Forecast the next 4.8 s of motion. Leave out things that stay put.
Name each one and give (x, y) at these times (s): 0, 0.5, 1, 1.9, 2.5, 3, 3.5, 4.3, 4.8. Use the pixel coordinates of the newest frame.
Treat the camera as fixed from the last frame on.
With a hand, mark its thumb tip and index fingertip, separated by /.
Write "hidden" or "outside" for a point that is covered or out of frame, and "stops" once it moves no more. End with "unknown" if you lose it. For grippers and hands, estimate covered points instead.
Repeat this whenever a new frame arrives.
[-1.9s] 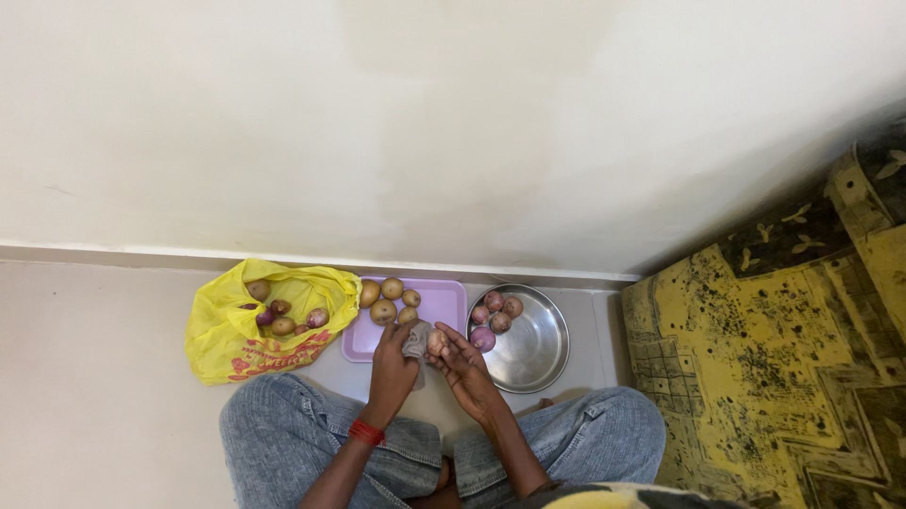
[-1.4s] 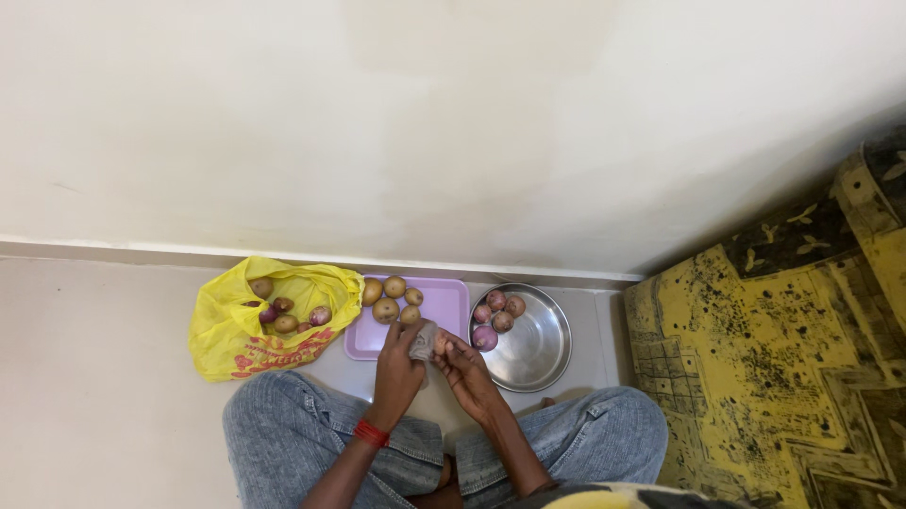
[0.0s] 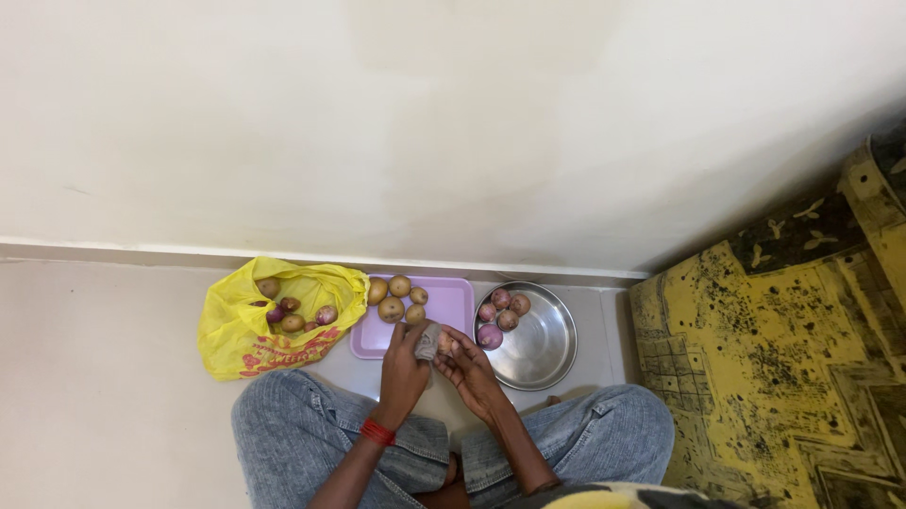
grey cloth: (428, 342) (437, 348) (444, 354) (424, 337) (449, 355) (449, 356) (441, 348) (433, 341) (429, 341)
left hand: (425, 353)/(431, 320) (425, 366)/(439, 326) (428, 371)/(442, 331) (421, 348)/(426, 314) (436, 372)/(450, 333) (440, 368)/(451, 333) (432, 364)/(442, 327) (431, 354)/(433, 319) (429, 348)/(433, 320)

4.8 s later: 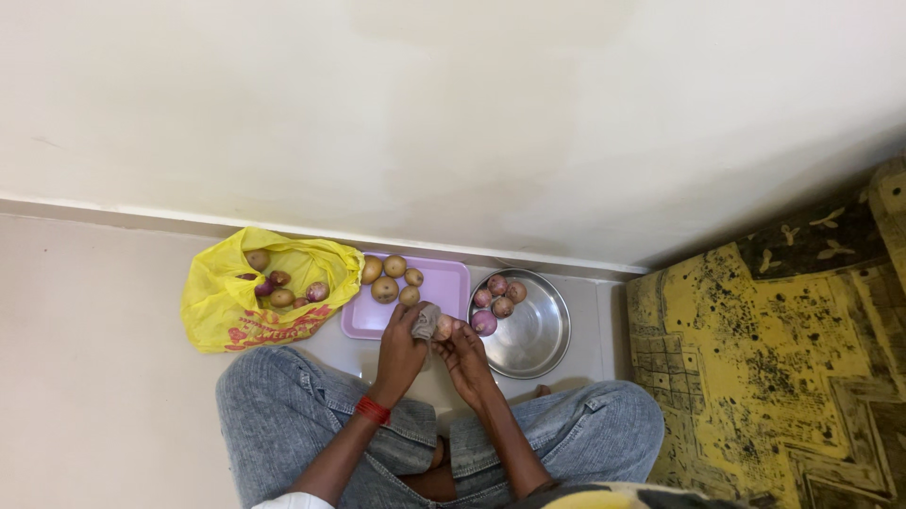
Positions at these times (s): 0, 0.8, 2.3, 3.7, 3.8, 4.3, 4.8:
grey cloth: (425, 322) (439, 334) (437, 329) (444, 339) (448, 345) (445, 339) (438, 331)
left hand: (424, 330)/(429, 302) (427, 349)/(440, 312) (430, 343)/(439, 307) (435, 351)/(446, 315) (437, 359)/(450, 322) (432, 352)/(445, 315) (428, 347)/(438, 308)

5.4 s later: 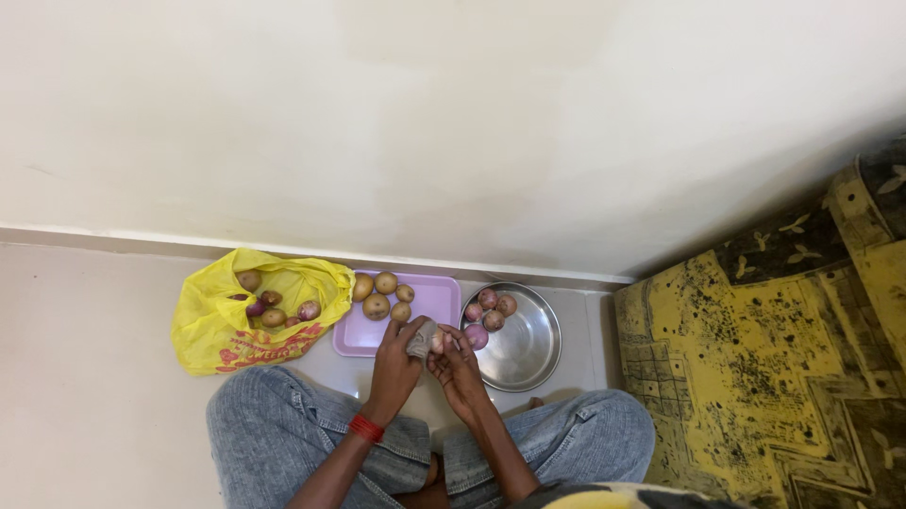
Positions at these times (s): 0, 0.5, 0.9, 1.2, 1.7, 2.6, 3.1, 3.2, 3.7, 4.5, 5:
grey cloth: (420, 339) (420, 341) (419, 337) (440, 359) (439, 359) (440, 354) (438, 351) (424, 339) (423, 342) (434, 350) (425, 341)
left hand: (419, 348)/(427, 316) (412, 357)/(424, 317) (412, 350)/(421, 314) (424, 374)/(445, 337) (426, 375)/(442, 335) (428, 368)/(441, 328) (425, 365)/(438, 326) (420, 351)/(427, 317) (419, 353)/(426, 317) (423, 364)/(433, 324) (422, 352)/(427, 318)

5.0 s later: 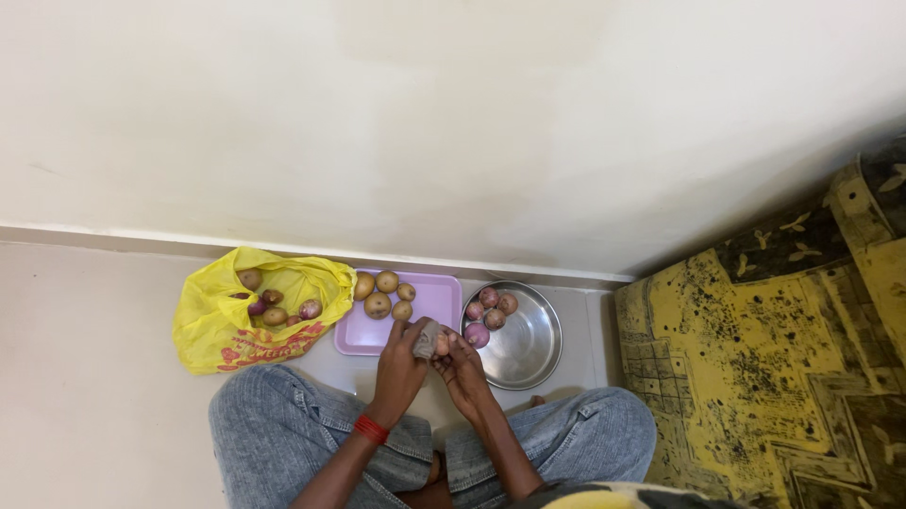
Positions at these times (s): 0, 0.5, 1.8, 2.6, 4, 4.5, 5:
left hand: (423, 351)/(428, 317) (423, 349)/(429, 316) (417, 364)/(430, 324) (423, 370)/(437, 330) (429, 364)/(437, 327) (420, 363)/(430, 324) (423, 357)/(426, 319)

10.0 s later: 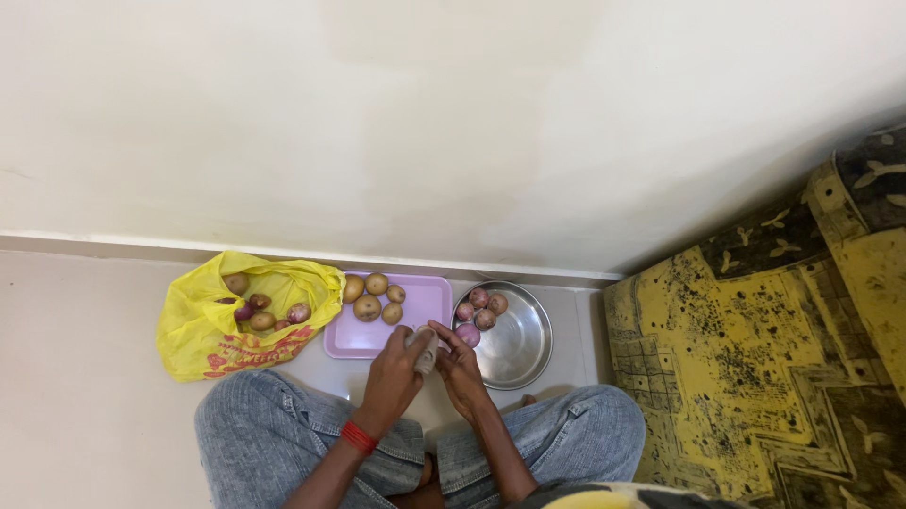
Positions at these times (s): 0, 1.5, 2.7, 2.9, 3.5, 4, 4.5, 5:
grey cloth: (425, 355) (426, 354) (414, 346) (424, 352) (404, 341) (418, 343) (424, 351) (429, 357)
left hand: (413, 369)/(427, 330) (419, 367)/(433, 329) (404, 359)/(416, 319) (411, 368)/(426, 327) (399, 350)/(408, 317) (412, 356)/(420, 320) (416, 360)/(429, 326) (416, 370)/(432, 332)

